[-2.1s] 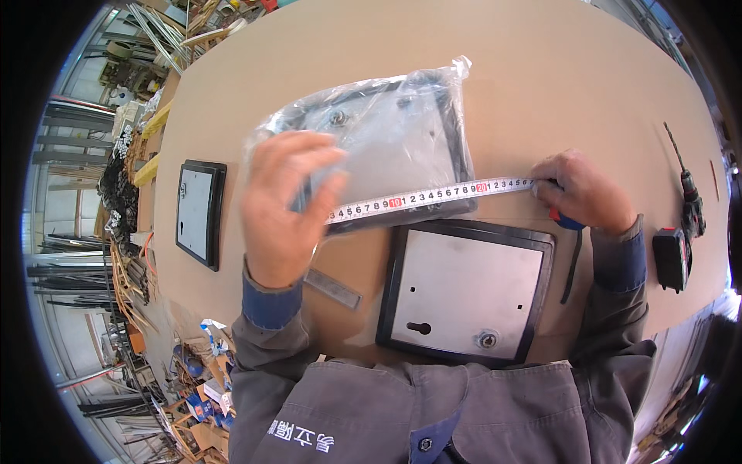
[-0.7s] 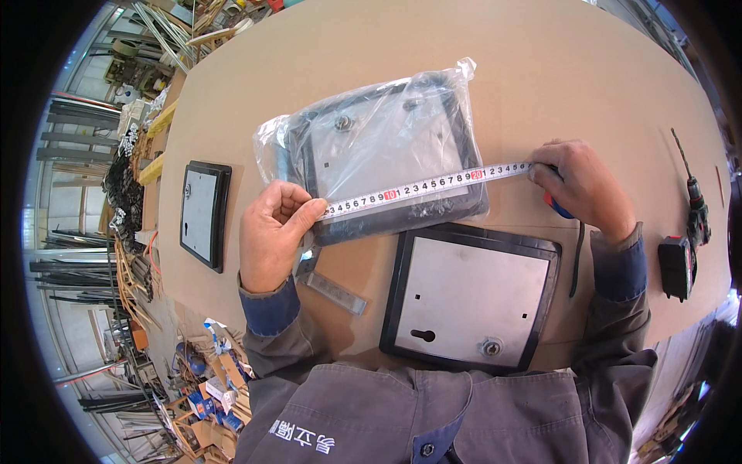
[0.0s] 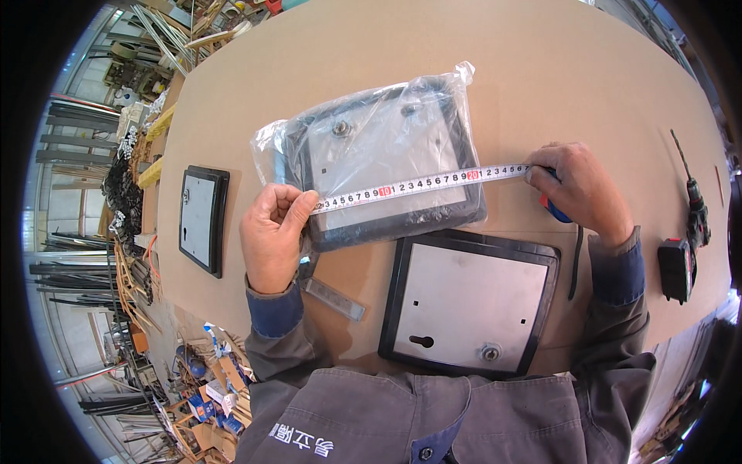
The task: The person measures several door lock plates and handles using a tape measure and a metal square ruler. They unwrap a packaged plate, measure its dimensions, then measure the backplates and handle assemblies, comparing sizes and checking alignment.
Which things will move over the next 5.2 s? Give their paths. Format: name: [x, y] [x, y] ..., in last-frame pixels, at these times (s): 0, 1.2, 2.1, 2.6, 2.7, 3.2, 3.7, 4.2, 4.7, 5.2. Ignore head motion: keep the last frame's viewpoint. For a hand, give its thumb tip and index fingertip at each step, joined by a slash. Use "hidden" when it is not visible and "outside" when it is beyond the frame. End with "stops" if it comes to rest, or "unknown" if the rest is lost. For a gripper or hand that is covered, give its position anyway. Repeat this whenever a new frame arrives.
blue and red tape measure: [554, 203] [567, 208] [573, 243] [552, 252] [550, 258] stops
clear plastic bag: [371, 160] [368, 163] [362, 186] [347, 196] [345, 197] [356, 192] stops
black-rimmed lock backplate: [380, 161] [387, 164] [366, 170] [354, 176] [352, 176] [361, 172] stops
left hand: [311, 195]/[304, 202] [324, 189]/[313, 181] [294, 201]/[288, 208] [289, 224]/[287, 218] stops
right hand: [538, 170]/[535, 173] [551, 176]/[549, 183] [553, 206]/[551, 219] [528, 219]/[528, 228] [525, 223]/[526, 232] [526, 224]/[523, 224] [530, 224]/[523, 223] stops

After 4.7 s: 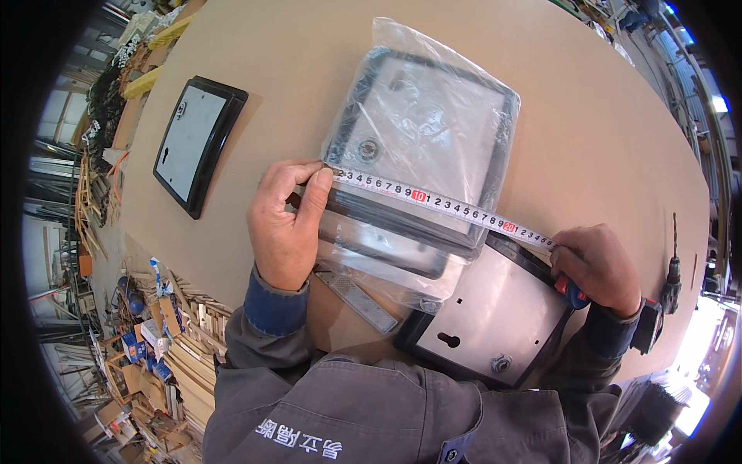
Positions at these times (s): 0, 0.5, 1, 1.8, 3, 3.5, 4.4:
blue and red tape measure: [570, 289] [569, 288] [571, 290] [569, 294] [572, 293] [575, 280] [555, 265]
clear plastic bag: [419, 162] [419, 162] [418, 161] [416, 161] [416, 161] [416, 162] [397, 173]
black-rimmed lock backplate: [423, 148] [423, 148] [423, 147] [423, 148] [426, 146] [425, 147] [409, 153]
right hand: [563, 254]/[551, 252] [562, 257]/[550, 251] [561, 258]/[558, 263] [559, 260]/[552, 261] [561, 258]/[553, 265] [571, 244]/[564, 253] [548, 218]/[532, 226]

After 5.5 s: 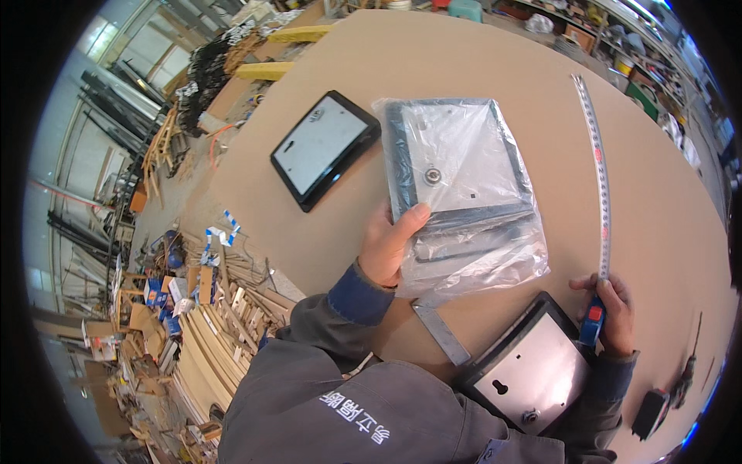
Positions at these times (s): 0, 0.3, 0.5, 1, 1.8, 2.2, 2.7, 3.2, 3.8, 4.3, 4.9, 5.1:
clear plastic bag: [461, 195] [445, 181] [444, 176] [443, 171] [436, 182] [441, 184] [446, 186] [455, 189] [455, 190] [452, 190] stops
black-rimmed lock backplate: [457, 165] [440, 149] [441, 146] [441, 142] [428, 151] [434, 154] [440, 157] [449, 162] [451, 161] [448, 161] stops
steel recessed plate with lever handle: [472, 244] [461, 229] [460, 230] [460, 230] [454, 224] [457, 229] [463, 230] [475, 232] [474, 233] [471, 233] [455, 138] [455, 138]
left hand: [424, 209]/[430, 189] [411, 201]/[413, 179] [410, 201]/[407, 176] [409, 203]/[406, 180] [397, 195]/[403, 181] [402, 194]/[409, 180] [410, 198]/[419, 183] [401, 191]/[391, 208] [417, 190]/[398, 204] [403, 182]/[397, 197] [371, 157]/[373, 173] [370, 154]/[369, 162]

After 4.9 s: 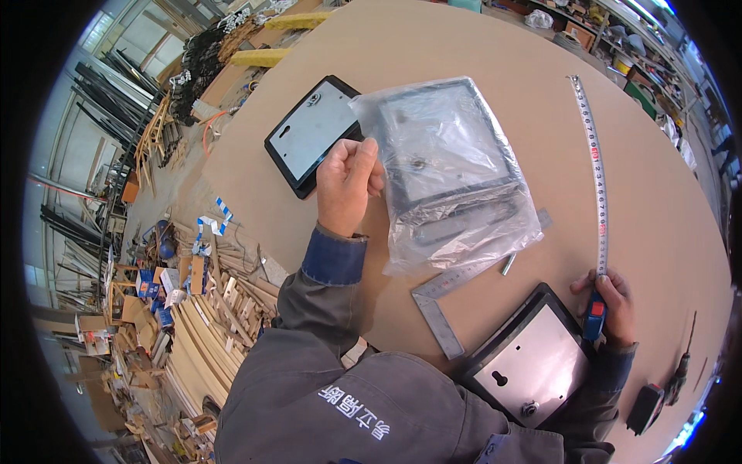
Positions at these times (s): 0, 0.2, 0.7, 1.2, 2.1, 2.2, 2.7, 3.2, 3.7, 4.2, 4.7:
blue and red tape measure: [595, 317] [592, 317] [590, 313] [589, 314] [590, 313] [590, 313] [592, 315] [597, 304] [574, 265] [567, 256] [566, 254]
clear plastic bag: [448, 174] [448, 174] [448, 171] [448, 149] [367, 13] [364, 20] [376, 45] stops
black-rimmed lock backplate: [444, 148] [444, 148] [444, 148] [452, 164] [466, 211] stops
left hand: [370, 143]/[371, 159] [369, 140]/[367, 149] [414, 84]/[394, 91] [428, 47]/[414, 60] [250, 23]/[254, 29] [264, 31]/[273, 33] [398, 195]/[395, 199] [404, 217]/[402, 224] [408, 221]/[405, 226] stops
right hand: [601, 275]/[587, 279] [598, 274]/[584, 280] [594, 271]/[582, 276] [591, 270]/[577, 273] [594, 266]/[582, 269] [594, 266]/[581, 269] [596, 269]/[586, 270] [590, 268]/[589, 284] [556, 239]/[558, 247] [548, 231]/[553, 238] [548, 229]/[550, 236]

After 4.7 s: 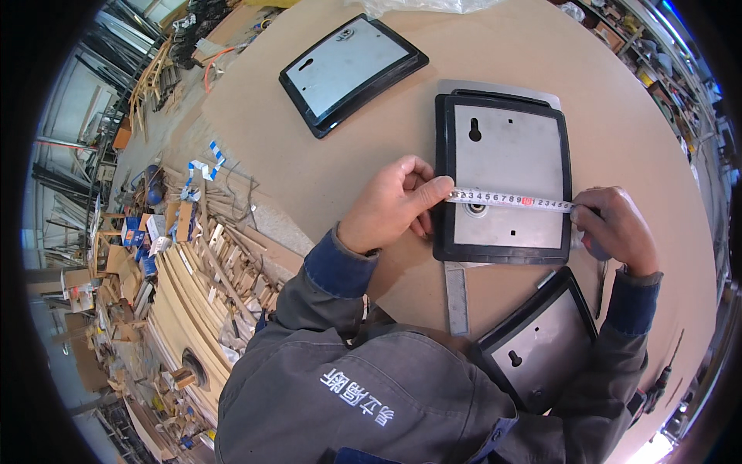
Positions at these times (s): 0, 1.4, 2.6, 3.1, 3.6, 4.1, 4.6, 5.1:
blue and red tape measure: [596, 244] hidden [643, 254] stops
black-rimmed lock backplate: [504, 180] [469, 160] [403, 107] [436, 133] [469, 168] [479, 166] [485, 230] [485, 230]
steel recessed plate with lever handle: [500, 89] [500, 89] [533, 168] [606, 178] [574, 186] [580, 212] [522, 267] [531, 131]
left hand: [448, 179]/[435, 186] [409, 164]/[417, 155] [328, 141]/[342, 124] [371, 144]/[387, 129] [434, 167]/[438, 164] [428, 158]/[435, 156] [484, 185]/[493, 170] [428, 125]/[442, 125]
right hand: [581, 215]/[580, 222] [611, 197]/[604, 194] [578, 184]/[580, 181] [656, 225]/[654, 210] [636, 229]/[631, 207] [639, 248]/[634, 223] [597, 258]/[590, 231] [650, 187]/[603, 167]

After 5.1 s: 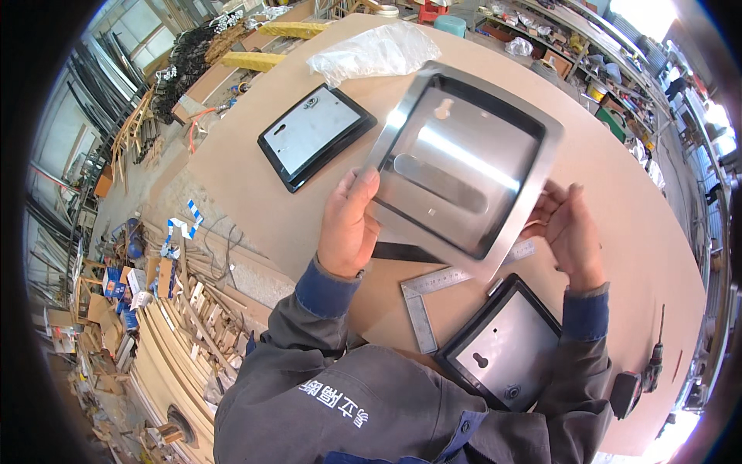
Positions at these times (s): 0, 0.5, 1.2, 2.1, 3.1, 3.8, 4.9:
steel recessed plate with lever handle: [461, 166] [458, 155] [463, 163] [458, 177] [461, 179] [477, 174] [464, 181]
left hand: [371, 173]/[383, 172] [398, 203]/[401, 184] [402, 204]/[402, 185] [393, 191]/[396, 172] [368, 178]/[402, 164] [339, 167]/[362, 165] [352, 169]/[370, 170]
right hand: [572, 182]/[529, 180] [506, 204]/[497, 194] [506, 203]/[500, 194] [509, 204]/[497, 207] [536, 194]/[513, 210] [550, 195]/[530, 207] [539, 198]/[520, 212]

